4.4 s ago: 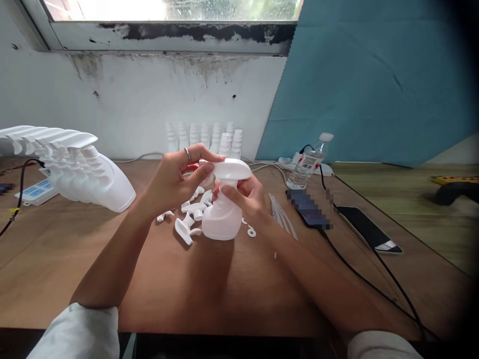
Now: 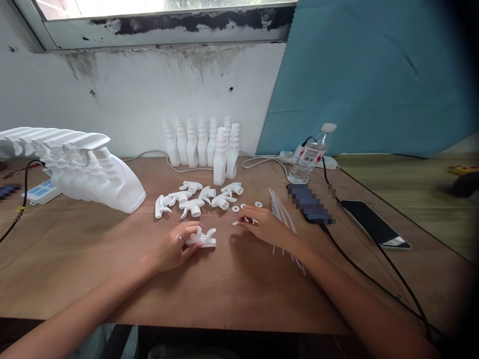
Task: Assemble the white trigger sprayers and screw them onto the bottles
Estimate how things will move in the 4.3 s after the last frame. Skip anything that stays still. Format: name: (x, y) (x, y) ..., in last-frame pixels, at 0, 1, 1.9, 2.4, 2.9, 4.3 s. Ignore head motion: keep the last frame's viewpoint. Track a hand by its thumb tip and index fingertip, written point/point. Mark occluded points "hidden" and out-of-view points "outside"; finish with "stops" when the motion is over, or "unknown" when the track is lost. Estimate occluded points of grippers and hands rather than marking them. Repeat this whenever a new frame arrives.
white trigger sprayer head: (202, 239) (211, 236) stops
thin white dip tube: hidden hidden hidden (288, 225) (299, 234) (298, 221)
small white ring gasket: (237, 223) (223, 235) hidden hidden hidden hidden
left hand: (198, 243)/(201, 232) (223, 247)/(224, 238) (224, 246)/(223, 237) (224, 247)/(221, 232) (224, 247)/(221, 240) (226, 248)/(227, 231)
right hand: (241, 221)/(240, 225) (227, 243)/(221, 240) (290, 223)/(301, 230) (289, 223)/(291, 225) (289, 222)/(292, 226) (241, 226)/(235, 235)

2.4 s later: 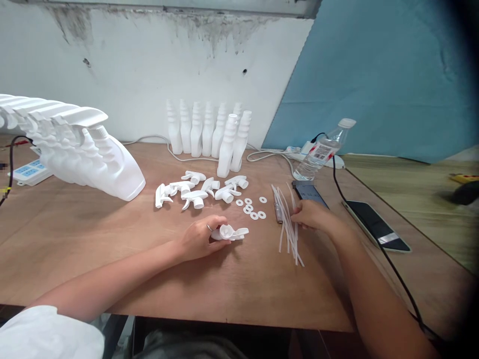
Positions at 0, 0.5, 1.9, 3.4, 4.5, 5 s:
white plastic bottle: (227, 148) (227, 148) (227, 148) (227, 148) (226, 148) (219, 133)
white trigger sprayer head: (231, 233) (234, 235) (227, 234) (226, 226) (421, 60) hidden
thin white dip tube: (292, 221) (303, 231) (316, 220) (269, 162) (331, 183) (386, 123)
left hand: (229, 242)/(226, 226) (229, 241)/(226, 235) (230, 242)/(232, 225) (226, 225)/(221, 207) (234, 155)/(217, 139) (205, 149)/(209, 129)
right hand: (293, 220)/(295, 222) (293, 219)/(297, 223) (251, 222)/(243, 231) (247, 224)/(248, 230) (389, 71)/(371, 100) outside

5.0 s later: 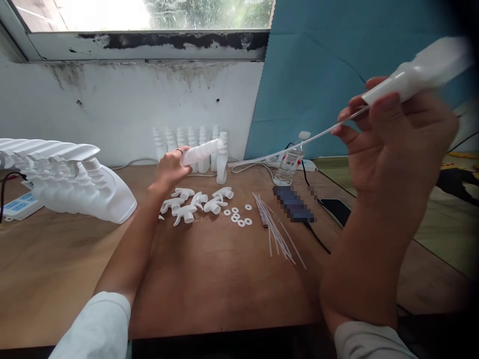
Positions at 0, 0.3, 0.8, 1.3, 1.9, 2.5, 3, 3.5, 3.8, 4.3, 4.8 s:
white plastic bottle: (199, 154) (195, 162) (209, 172) (218, 209) (208, 214) (205, 214) (204, 216) stops
white trigger sprayer head: (427, 68) (423, 73) (356, 93) (231, 154) (212, 166) (210, 165) (209, 166) (208, 169) (209, 170) stops
thin white dip tube: (299, 145) (290, 133) (268, 147) hidden hidden hidden hidden hidden hidden hidden hidden
left hand: (189, 168)/(191, 151) (178, 174)/(186, 160) (191, 185)/(202, 170) unknown
right hand: (370, 95)/(371, 87) (378, 96)/(374, 84) (318, 127)/(320, 110) (226, 175)/(223, 165) (212, 182)/(203, 178) (204, 183)/(205, 176) (202, 184)/(203, 177) (204, 185)/(202, 181) (207, 184)/(202, 184) (203, 188)/(200, 187) (200, 198)/(192, 185)

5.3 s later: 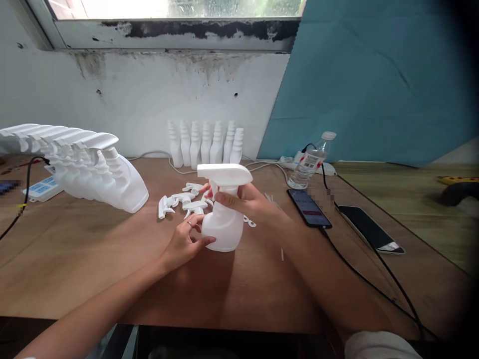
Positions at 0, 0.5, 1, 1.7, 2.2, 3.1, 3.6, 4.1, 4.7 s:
white plastic bottle: hidden (95, 225) (41, 199) (73, 200) stops
white trigger sprayer head: (226, 177) (25, 182) hidden hidden hidden hidden hidden hidden hidden
white trigger sprayer head: (195, 206) (195, 206) (195, 206) (198, 208) (223, 224) (223, 231) (223, 232) (220, 229) (223, 232)
small white ring gasket: (263, 207) (263, 207) (263, 207) (262, 208) (236, 216) (229, 227) hidden hidden hidden
left hand: (214, 236)/(211, 220) (94, 243)/(74, 244) (54, 211)/(17, 218) (194, 221)/(201, 208) (225, 224)/(228, 223) (226, 238)/(230, 226) (226, 238)/(229, 235) (226, 238)/(221, 228) (219, 206)/(215, 198)
right hand: (214, 196)/(205, 194) (226, 232)/(216, 214) (263, 203)/(257, 204) (264, 209)/(259, 210) (240, 220)/(237, 222) (235, 236)/(229, 232) (237, 233)/(225, 231) (233, 236)/(219, 225) (231, 243)/(224, 234)

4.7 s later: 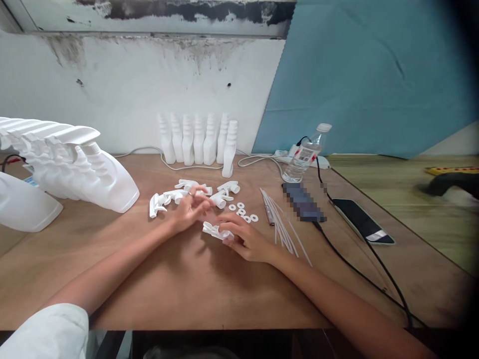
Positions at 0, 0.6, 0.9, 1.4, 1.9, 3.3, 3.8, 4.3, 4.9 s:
white trigger sprayer head: (216, 231) (218, 230) (224, 227) stops
thin white dip tube: hidden hidden hidden (294, 232) (288, 183) (272, 191) (264, 195) (244, 189) (226, 178)
left hand: (212, 204)/(209, 195) (240, 175)/(237, 172) (230, 232)/(232, 214) (227, 229)/(230, 217) (229, 229)/(232, 217) (229, 230)/(233, 217) (230, 231)/(231, 219) (232, 231)/(232, 218) (232, 230)/(226, 206)
right hand: (226, 241)/(218, 233) (227, 241)/(222, 229) (234, 228)/(231, 208) (292, 226)/(301, 233) (271, 194)/(268, 193) (234, 214)/(232, 216) (229, 216)/(230, 222) (229, 219)/(230, 220) (236, 223)/(235, 202)

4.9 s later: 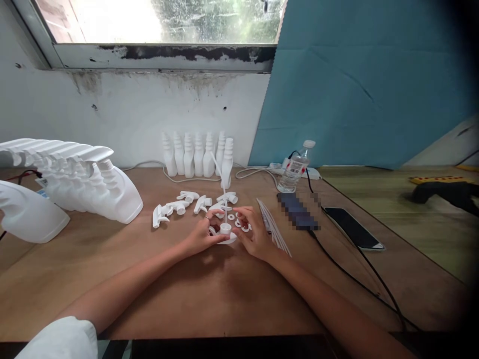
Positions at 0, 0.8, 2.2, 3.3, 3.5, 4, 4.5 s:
white plastic bottle: (228, 164) (228, 165) (221, 209) (220, 221) stops
white trigger sprayer head: (225, 234) (274, 206) (246, 157) (227, 174) stops
thin white dip tube: (224, 189) (266, 174) hidden hidden hidden hidden hidden
left hand: (230, 238)/(224, 215) (230, 178)/(224, 174) (204, 220)/(207, 210) (219, 170)/(221, 164) (222, 172)/(221, 166) (223, 174)/(219, 170) (222, 174)/(219, 170)
right hand: (233, 230)/(232, 210) (273, 214)/(276, 197) (250, 162)/(240, 165) (216, 188)/(220, 177) (218, 188)/(219, 185) (223, 188)/(219, 183) (218, 190)/(218, 187)

